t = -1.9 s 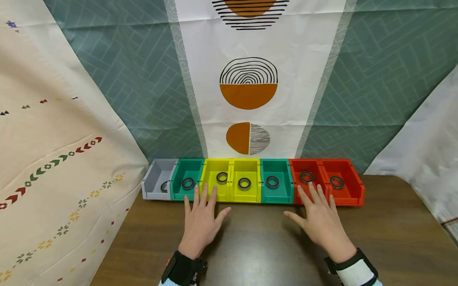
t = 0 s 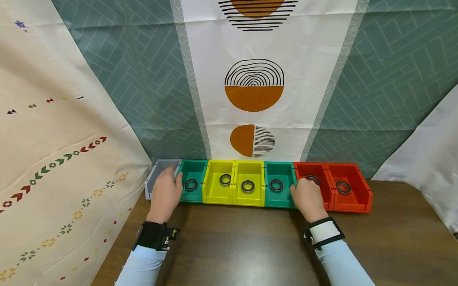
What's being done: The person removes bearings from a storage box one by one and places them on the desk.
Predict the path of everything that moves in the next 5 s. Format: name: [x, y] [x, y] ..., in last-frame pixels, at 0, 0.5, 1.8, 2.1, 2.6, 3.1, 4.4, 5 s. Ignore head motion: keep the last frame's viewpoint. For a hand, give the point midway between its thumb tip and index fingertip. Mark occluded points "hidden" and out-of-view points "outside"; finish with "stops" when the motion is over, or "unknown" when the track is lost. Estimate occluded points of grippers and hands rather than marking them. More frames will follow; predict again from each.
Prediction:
black and steel ring bearing: hidden hidden [168, 181] [167, 182] [168, 181] [166, 181] [177, 191] [183, 208]
left hand: [176, 171] [164, 172] [166, 181] [167, 182] [166, 183] [166, 180] [181, 187] [186, 207]

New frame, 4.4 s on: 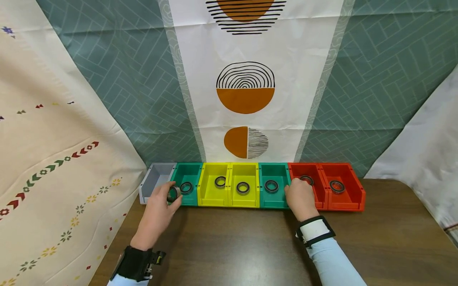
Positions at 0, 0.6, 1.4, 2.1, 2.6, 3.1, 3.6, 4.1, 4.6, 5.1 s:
black and steel ring bearing: [171, 195] [178, 211] [178, 220] stops
left hand: [175, 191] [180, 210] [180, 220] [179, 220] [179, 220] [178, 205] [182, 185] [185, 179] [185, 180] [189, 183]

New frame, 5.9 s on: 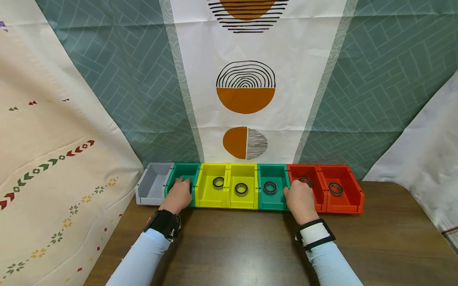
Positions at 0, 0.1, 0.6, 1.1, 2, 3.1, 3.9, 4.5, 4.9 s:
black and steel ring bearing: hidden hidden hidden [189, 187] [188, 188] [185, 181] [173, 192] [180, 205] [187, 213]
left hand: [187, 185] [187, 186] [188, 189] [188, 190] [188, 188] [188, 178] [180, 190] [187, 202] [190, 212]

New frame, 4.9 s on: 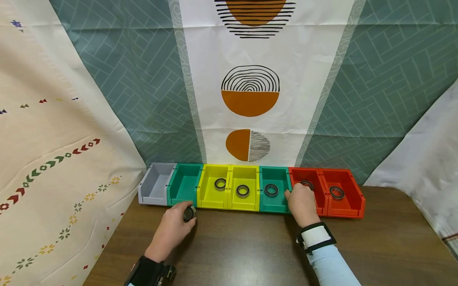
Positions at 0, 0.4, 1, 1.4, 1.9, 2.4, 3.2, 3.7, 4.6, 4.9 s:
black and steel ring bearing: [189, 213] [193, 218] [194, 221] [194, 222] stops
left hand: [192, 212] [196, 218] [196, 221] [196, 221] [196, 223] [196, 224] [208, 187] [216, 181] [222, 181] [223, 183]

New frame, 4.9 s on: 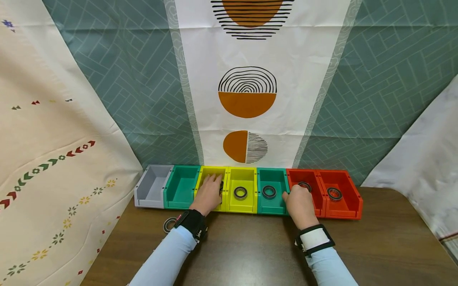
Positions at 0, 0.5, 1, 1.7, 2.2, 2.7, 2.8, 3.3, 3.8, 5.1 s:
black and steel ring bearing: [220, 186] [221, 188] [220, 189] [219, 190] [217, 188] [215, 188] [215, 188] [214, 188] [209, 188] [205, 216]
left hand: [220, 185] [224, 189] [223, 190] [219, 191] [220, 185] [218, 185] [218, 185] [218, 186] [213, 186] [209, 214]

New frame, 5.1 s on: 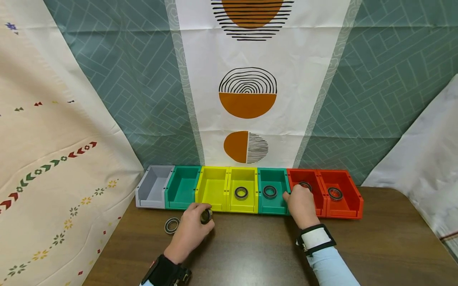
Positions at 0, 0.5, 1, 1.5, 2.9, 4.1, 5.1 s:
black and steel ring bearing: [206, 216] [211, 223] [213, 226] [214, 227] hidden [210, 226] [210, 226]
left hand: [210, 215] [213, 222] [216, 226] [217, 228] [230, 202] [250, 191] [250, 198]

